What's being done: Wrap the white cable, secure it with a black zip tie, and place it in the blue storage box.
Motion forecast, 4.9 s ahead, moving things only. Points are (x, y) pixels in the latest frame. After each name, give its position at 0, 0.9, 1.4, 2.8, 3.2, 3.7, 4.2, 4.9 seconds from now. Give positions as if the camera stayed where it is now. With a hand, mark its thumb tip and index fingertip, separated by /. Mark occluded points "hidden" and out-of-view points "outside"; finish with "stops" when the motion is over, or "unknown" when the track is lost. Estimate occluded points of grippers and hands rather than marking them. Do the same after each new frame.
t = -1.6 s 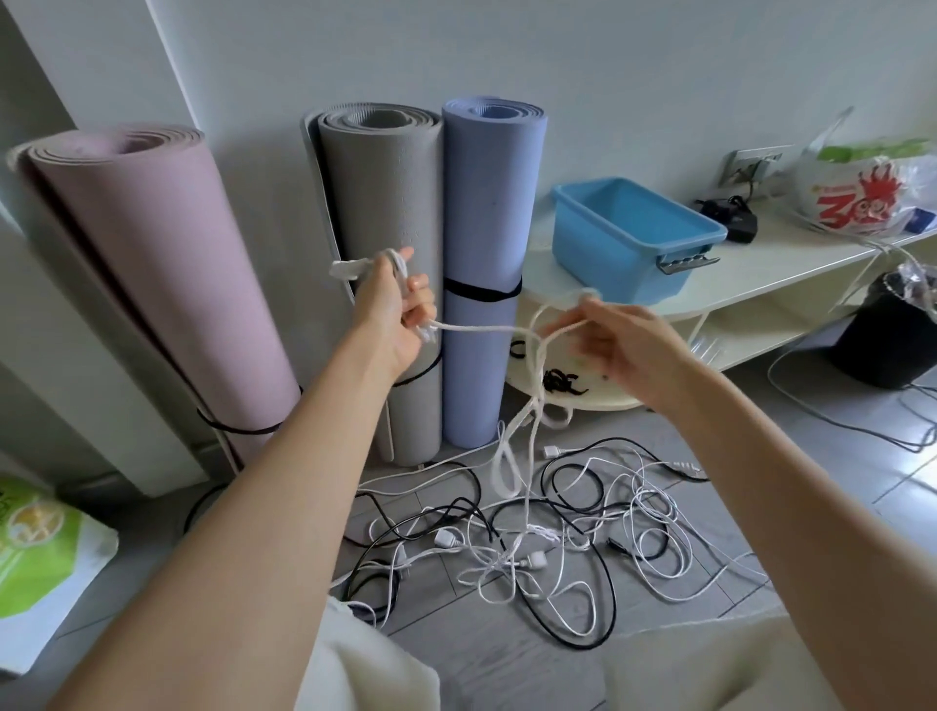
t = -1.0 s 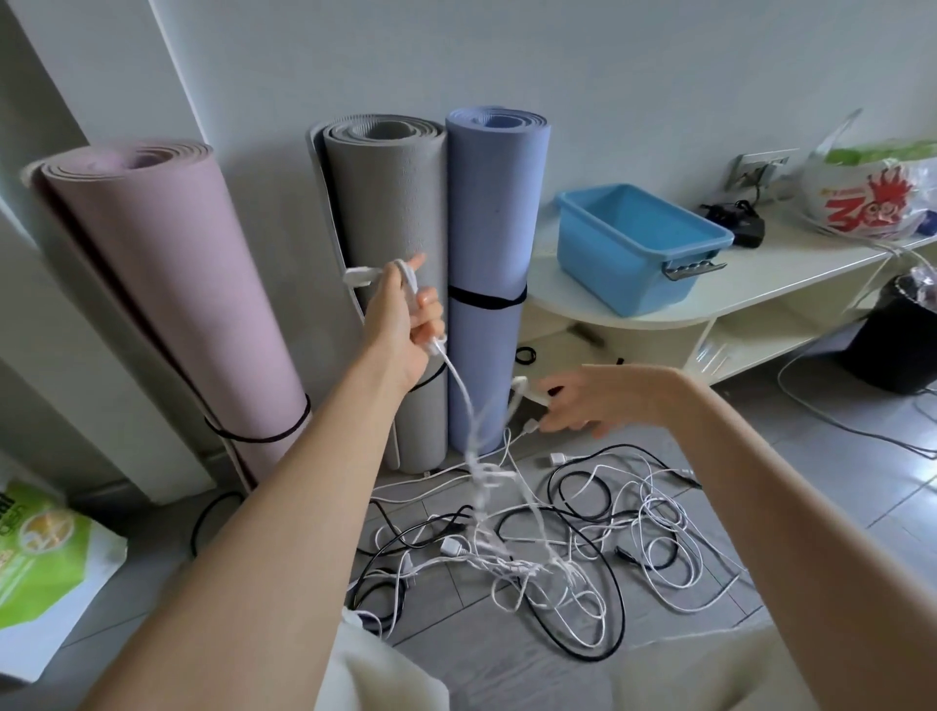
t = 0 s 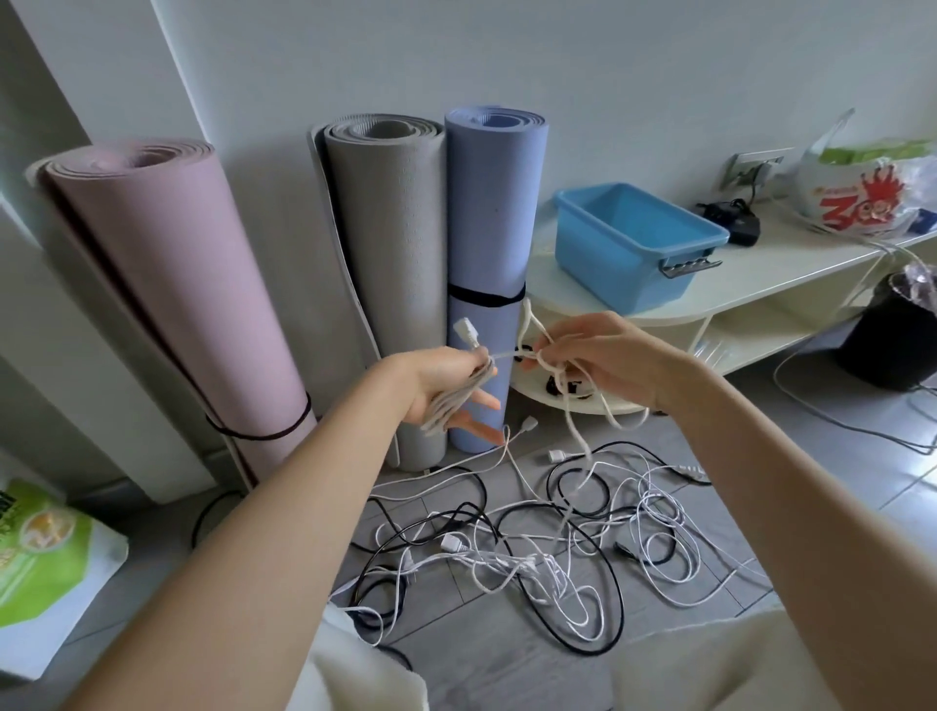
white cable: (498, 367) (441, 324) (436, 322) (507, 395) (472, 379) (493, 312) (501, 395) (496, 314)
left hand: (492, 351)/(501, 375) (380, 335)/(404, 322) (396, 250)/(410, 238) (554, 363)/(591, 372) (485, 342)/(488, 357) (475, 247)/(513, 241) (541, 354)/(542, 372) (477, 247)/(522, 247)
right hand: (540, 357)/(532, 356) (613, 253)/(609, 269) (518, 391)/(532, 389) (575, 342)/(589, 363) (545, 301)/(552, 325) (512, 414)/(545, 450) (574, 329)/(594, 360) (506, 394)/(544, 430)

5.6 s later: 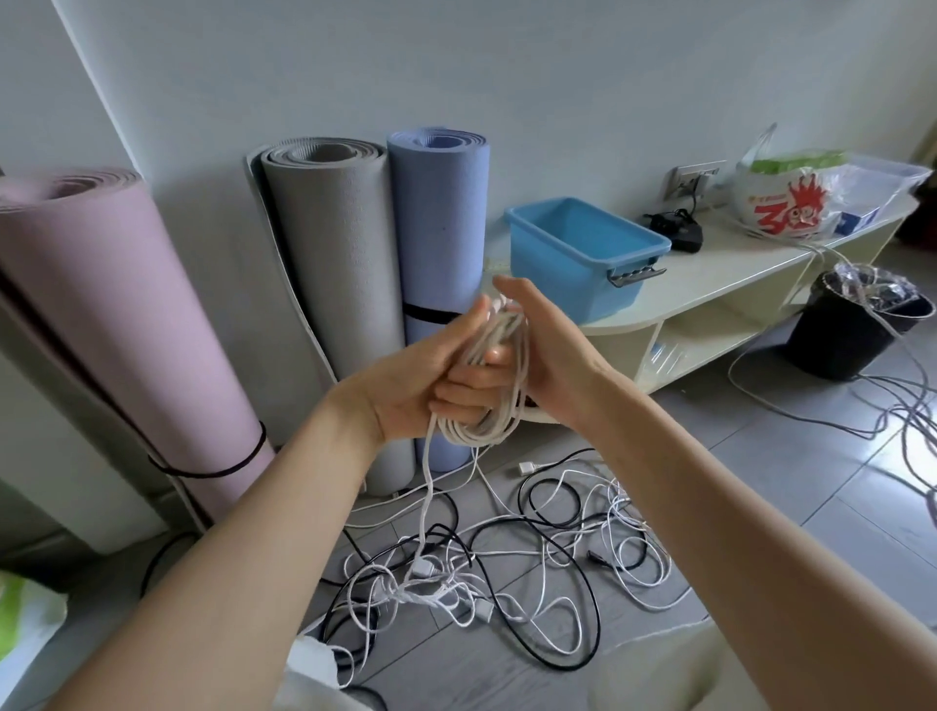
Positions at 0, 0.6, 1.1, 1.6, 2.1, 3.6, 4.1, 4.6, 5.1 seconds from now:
white cable: (486, 384) (512, 394) (447, 329) (459, 409) (448, 376) (412, 390) (419, 386) (457, 337) (397, 333)
left hand: (507, 295)/(504, 359) (526, 301)/(516, 345) (419, 269)/(421, 288) (475, 357)/(464, 394) (436, 317)/(464, 325) (426, 334)/(437, 362) (425, 327)/(443, 349) (437, 263)/(492, 272) (365, 265)/(390, 288)
right hand: (485, 283)/(458, 329) (516, 283)/(525, 326) (468, 352)/(432, 412) (555, 341)/(585, 364) (467, 356)/(439, 359) (477, 353)/(479, 378) (500, 342)/(496, 348) (452, 410)/(490, 468) (487, 400)/(495, 412)

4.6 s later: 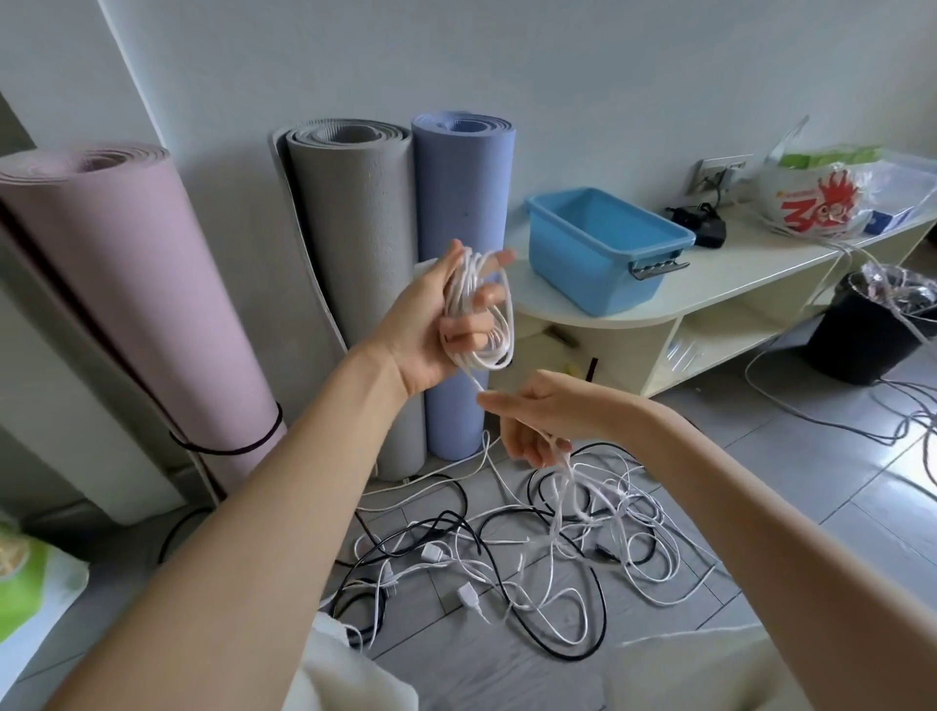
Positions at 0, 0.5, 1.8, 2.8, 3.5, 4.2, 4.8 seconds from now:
white cable: (477, 323) (418, 317) (460, 308) (416, 374) (461, 437) (456, 325) (403, 341)
left hand: (460, 247)/(515, 258) (388, 247)/(413, 271) (427, 244)/(450, 265) (378, 355)/(408, 371) (526, 385)/(534, 429) (409, 267)/(462, 269) (351, 269)/(400, 264)
right hand: (470, 396)/(506, 455) (505, 387)/(513, 400) (450, 362)/(462, 401) (520, 304)/(525, 329) (519, 411)/(600, 390) (503, 369)/(480, 368) (444, 404)/(405, 365)

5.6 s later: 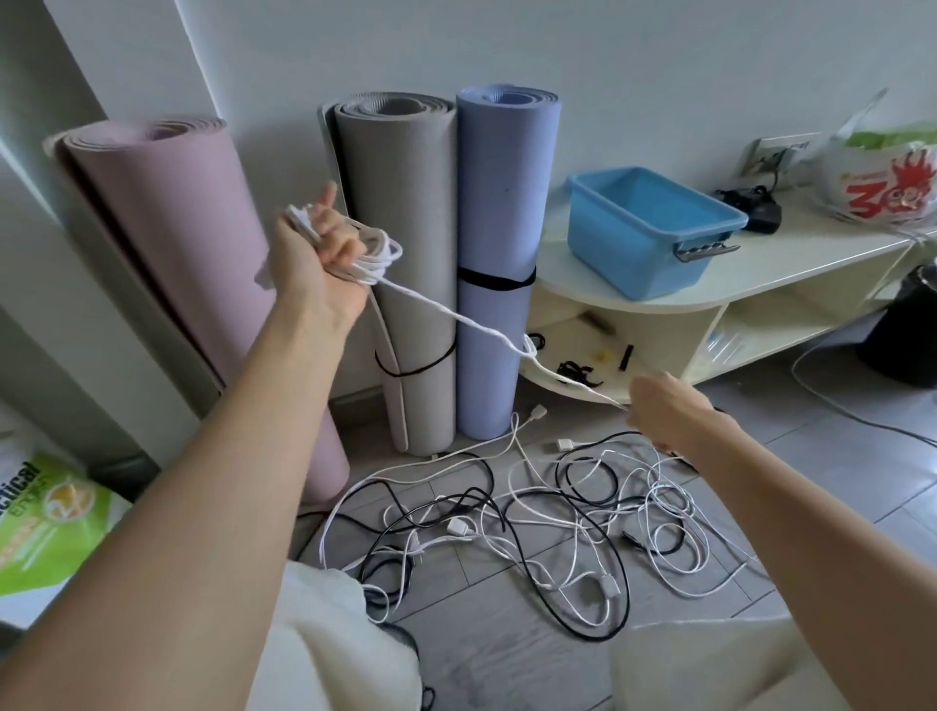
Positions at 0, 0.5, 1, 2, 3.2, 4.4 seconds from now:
white cable: (366, 261) (463, 286) (479, 404) (519, 330) (472, 369) (446, 302)
left hand: (311, 211)/(342, 193) (420, 217)/(475, 221) (546, 352)/(561, 417) (516, 281)/(526, 301) (499, 317)/(515, 343) (406, 238)/(472, 257)
right hand: (643, 410)/(642, 416) (448, 374)/(449, 405) (541, 385)/(591, 381) (591, 374)/(599, 404) (535, 319)/(508, 338) (513, 370)/(496, 401)

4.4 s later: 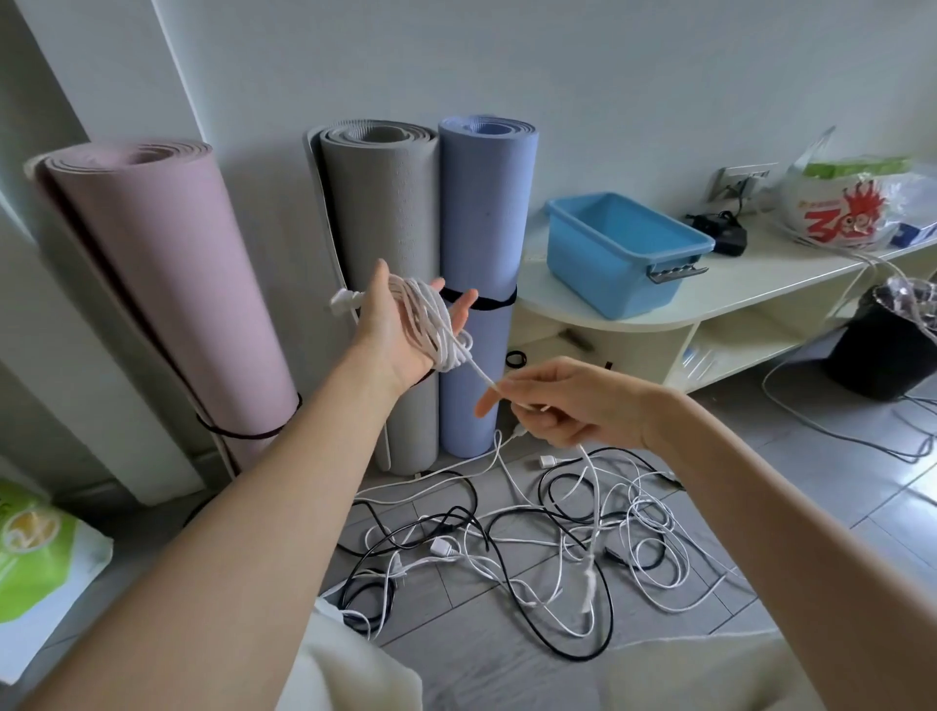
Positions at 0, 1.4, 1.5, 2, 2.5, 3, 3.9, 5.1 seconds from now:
white cable: (430, 323) (525, 361) (527, 356) (439, 341) (492, 399) (506, 390) (513, 376) (532, 345)
left hand: (391, 261)/(456, 279) (529, 294)/(509, 324) (534, 281)/(510, 316) (442, 279)/(418, 308) (515, 307)/(505, 378) (499, 296)/(539, 344) (541, 334)/(503, 339) (520, 281)/(533, 321)
right hand: (496, 389)/(480, 419) (508, 341)/(511, 357) (515, 315)/(523, 356) (575, 319)/(621, 347) (587, 315)/(578, 315) (503, 330)/(501, 354) (541, 288)/(488, 345) (535, 306)/(550, 319)

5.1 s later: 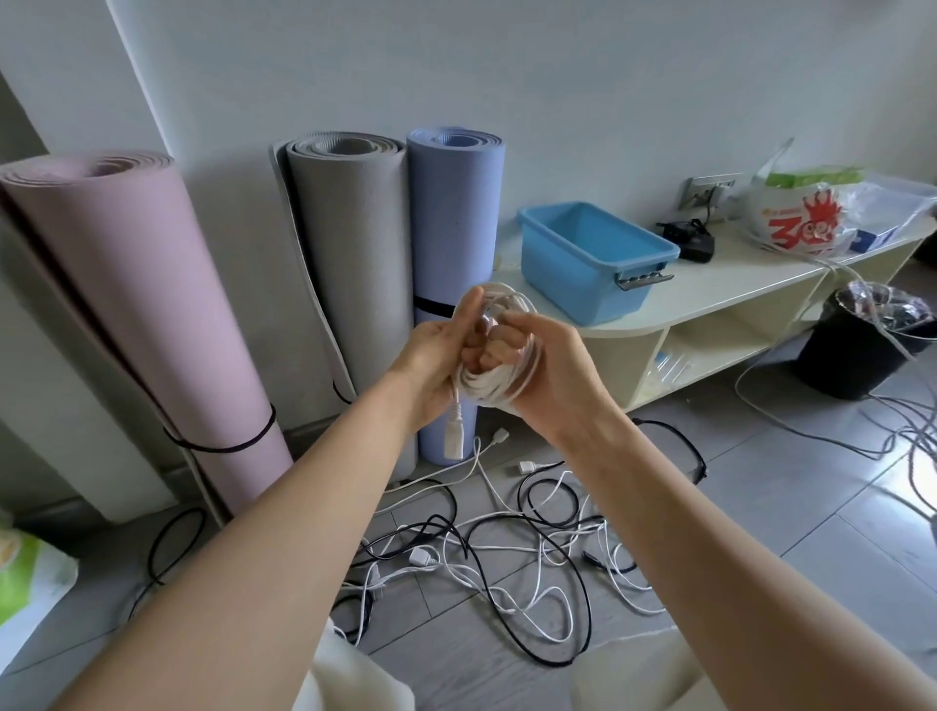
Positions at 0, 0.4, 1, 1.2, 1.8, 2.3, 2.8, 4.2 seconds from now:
white cable: (495, 352) (505, 357) (525, 455) (526, 453) (509, 452) (508, 456) (501, 454) (493, 409)
black cable tie: (536, 394) (536, 394) (536, 394) (536, 394) (536, 394) (536, 391) (542, 369) (511, 357)
left hand: (484, 290)/(496, 329) (500, 285)/(491, 332) (552, 397)/(539, 426) (539, 396)/(534, 431) (510, 419)/(505, 438) (509, 418)/(502, 442) (501, 419)/(498, 438) (519, 353)/(525, 386)
right hand: (497, 314)/(509, 327) (516, 302)/(500, 334) (558, 375)/(546, 414) (551, 384)/(540, 417) (552, 417)/(548, 415) (534, 400)/(535, 388) (546, 379)/(543, 377) (499, 362)/(503, 359)

